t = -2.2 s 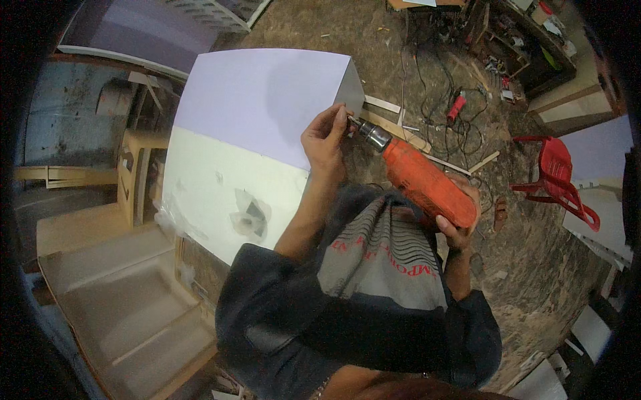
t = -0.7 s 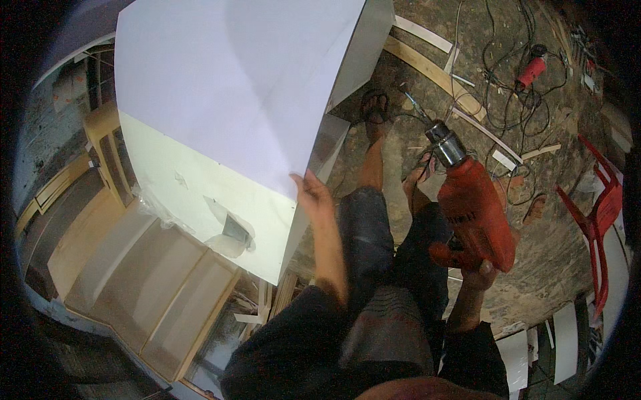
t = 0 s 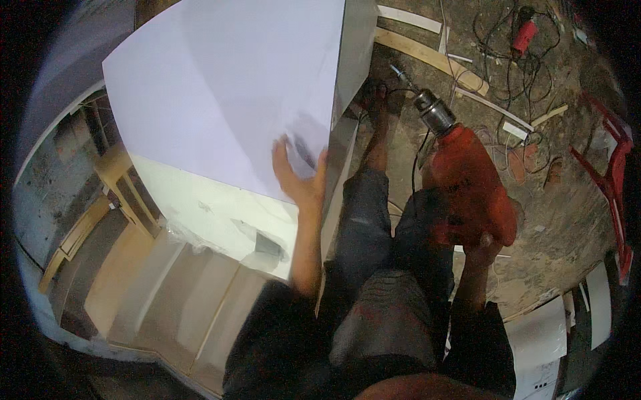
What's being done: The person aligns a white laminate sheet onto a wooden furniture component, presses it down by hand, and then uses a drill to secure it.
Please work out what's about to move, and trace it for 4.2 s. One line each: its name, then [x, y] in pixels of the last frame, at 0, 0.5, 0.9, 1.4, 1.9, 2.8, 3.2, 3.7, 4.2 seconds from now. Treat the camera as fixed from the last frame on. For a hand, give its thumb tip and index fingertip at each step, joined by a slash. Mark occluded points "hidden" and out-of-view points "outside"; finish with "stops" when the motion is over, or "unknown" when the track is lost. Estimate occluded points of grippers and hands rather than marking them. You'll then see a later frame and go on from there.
orange electric drill: [469, 182] [463, 189] [473, 197] [486, 199] [503, 189] [509, 198] [505, 219] [501, 185] hidden
clear plastic bag of screws: [262, 248] [262, 248] [262, 248] [262, 248] [262, 248] [262, 248] [262, 248] [262, 248] [256, 234]
left hand: [326, 151]/[292, 141] [335, 111]/[320, 96] [275, 188]/[260, 192] [307, 199]/[312, 192] [310, 200]/[321, 186] [324, 201]/[328, 188] [277, 210]/[270, 210] [218, 160]/[202, 174] [274, 231]/[255, 247]
right hand: [476, 224]/[489, 203] [466, 228]/[478, 211] [476, 240]/[486, 213] [497, 242]/[507, 214] [516, 232]/[514, 200] [528, 242]/[520, 207] [519, 274]/[520, 224] [545, 289]/[552, 208] unknown

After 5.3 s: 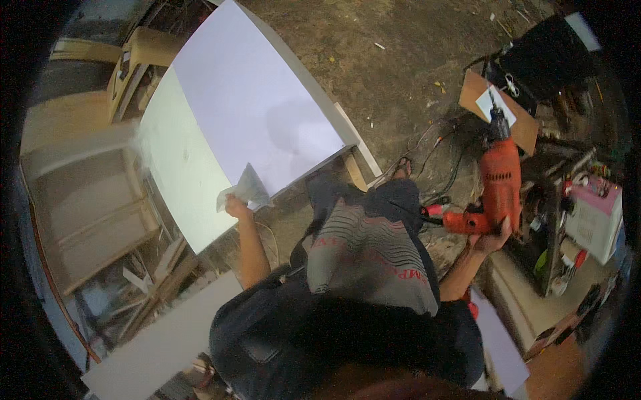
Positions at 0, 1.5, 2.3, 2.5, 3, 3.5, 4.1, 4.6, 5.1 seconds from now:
orange electric drill: [499, 185] hidden outside outside outside [339, 33] [406, 54] [394, 57] [394, 68]
clear plastic bag of screws: [246, 190] [254, 135] [262, 116] stops
left hand: [228, 194]/[230, 191] [245, 145]/[255, 150] [326, 121]/[331, 127] [331, 118]/[329, 118] [289, 67]/[291, 77] [343, 51]/[340, 61] [410, 64]/[415, 77] [394, 66]/[396, 79] [396, 83]/[397, 91]

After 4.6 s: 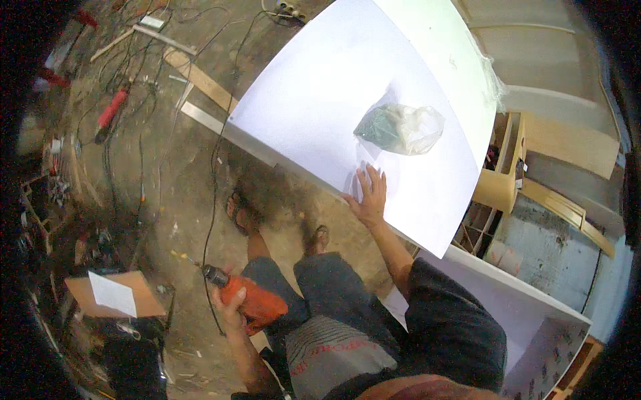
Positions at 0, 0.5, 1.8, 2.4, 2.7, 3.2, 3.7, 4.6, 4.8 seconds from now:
orange electric drill: [252, 302] [242, 290] [319, 258] [260, 266] [247, 282] [243, 285] [252, 289] [272, 311] [306, 318]
left hand: [244, 292]/[228, 267] [224, 272]/[217, 253] [296, 230]/[297, 224] [232, 261]/[236, 239] [221, 281]/[224, 257] [215, 285]/[221, 256] [235, 281]/[235, 260] [269, 294]/[262, 279] [312, 304]/[300, 291]
right hand: [345, 196]/[359, 172] [342, 197]/[357, 183] [363, 221]/[367, 220] [298, 216]/[298, 205] [305, 199]/[295, 192] [322, 200]/[311, 192] [330, 238]/[319, 232] [421, 275]/[421, 277] [437, 263]/[435, 262]

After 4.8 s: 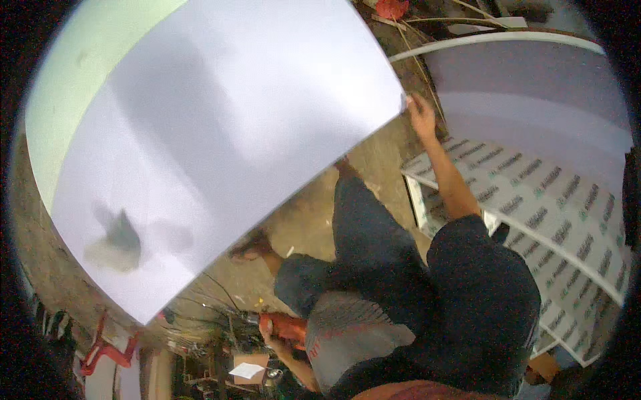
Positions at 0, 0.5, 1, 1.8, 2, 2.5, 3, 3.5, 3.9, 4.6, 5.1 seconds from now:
orange electric drill: [285, 327] [339, 278] [351, 256] [361, 238] [355, 247] [358, 237] [372, 228] hidden hidden [414, 254] [382, 253]
left hand: [275, 318]/[271, 307] [329, 257]/[319, 250] [337, 239]/[327, 234] [346, 221]/[338, 217] [339, 232]/[335, 229] [346, 223]/[345, 221] [356, 206]/[355, 201] [356, 219]/[351, 216] [396, 240]/[392, 233] [401, 236]/[399, 224] [374, 229]/[371, 218]
right hand: [410, 101]/[413, 96] [386, 106]/[385, 98] [390, 100]/[389, 95] [356, 42]/[353, 42] [368, 37]/[362, 38] [368, 65]/[366, 65] [396, 117]/[397, 117] [434, 118]/[431, 117] [431, 136]/[431, 137] [416, 100]/[420, 99] [406, 86]/[411, 85]

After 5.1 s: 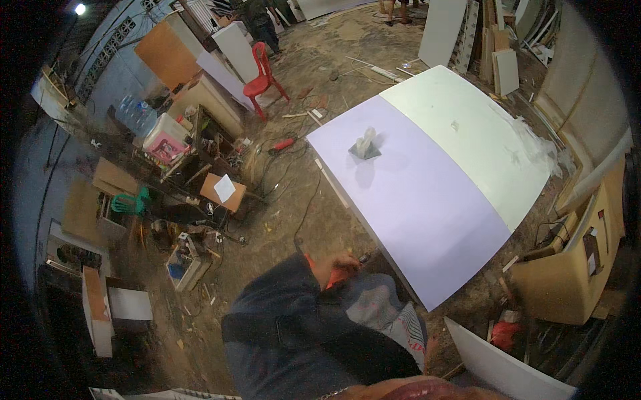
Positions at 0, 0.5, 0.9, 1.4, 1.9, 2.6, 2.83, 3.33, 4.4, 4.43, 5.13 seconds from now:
orange electric drill: [340, 273] [338, 270] [314, 263] [273, 234] [286, 202] [277, 221] [278, 223] [278, 218] [294, 137] stops
left hand: [359, 265]/[362, 268] [354, 266]/[356, 269] [325, 252]/[329, 255] [287, 214]/[291, 217] [290, 194]/[294, 198] [280, 212]/[283, 214] [287, 209]/[291, 209] [280, 215]/[284, 215] [277, 120]/[287, 118] [276, 118]/[286, 116] [268, 102]/[276, 102]
right hand: [433, 328]/[434, 335] [429, 326]/[431, 331] [396, 279]/[402, 281] [349, 216]/[354, 216] [387, 220]/[390, 226] [359, 223]/[358, 229] [337, 180]/[346, 178] [197, 83]/[200, 73] [291, 158]/[304, 149] [293, 158]/[305, 149] [299, 162]/[315, 153]

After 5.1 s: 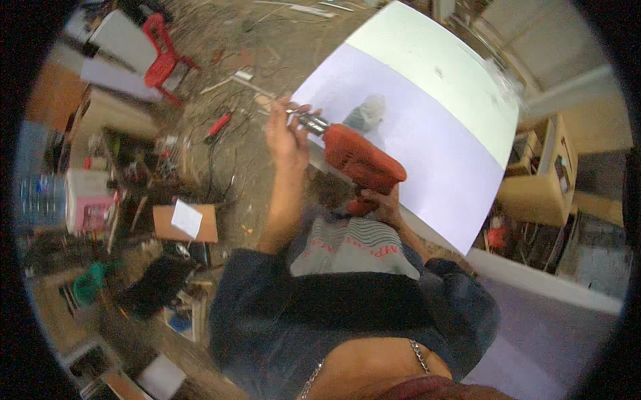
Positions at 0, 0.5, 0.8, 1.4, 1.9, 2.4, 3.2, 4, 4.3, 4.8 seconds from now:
orange electric drill: [361, 160] [358, 168] [362, 172] [364, 170] [349, 150] [331, 134] [333, 126] [332, 125] [331, 124] [339, 132]
left hand: [272, 105]/[287, 101] [277, 109]/[297, 110] [288, 108]/[307, 109] [294, 121]/[306, 117] [306, 134]/[312, 131] [299, 130]/[307, 129] [301, 124]/[308, 122] [302, 123]/[310, 120] [303, 123]/[311, 121] [312, 131]/[320, 129]
right hand: [363, 191]/[370, 167] [357, 202]/[372, 174] [362, 211]/[385, 173] [373, 204]/[379, 179] [355, 159]/[365, 149] [343, 146]/[359, 139] [341, 134]/[358, 129] [338, 136]/[359, 127] [334, 136]/[352, 121] [341, 141]/[358, 130]

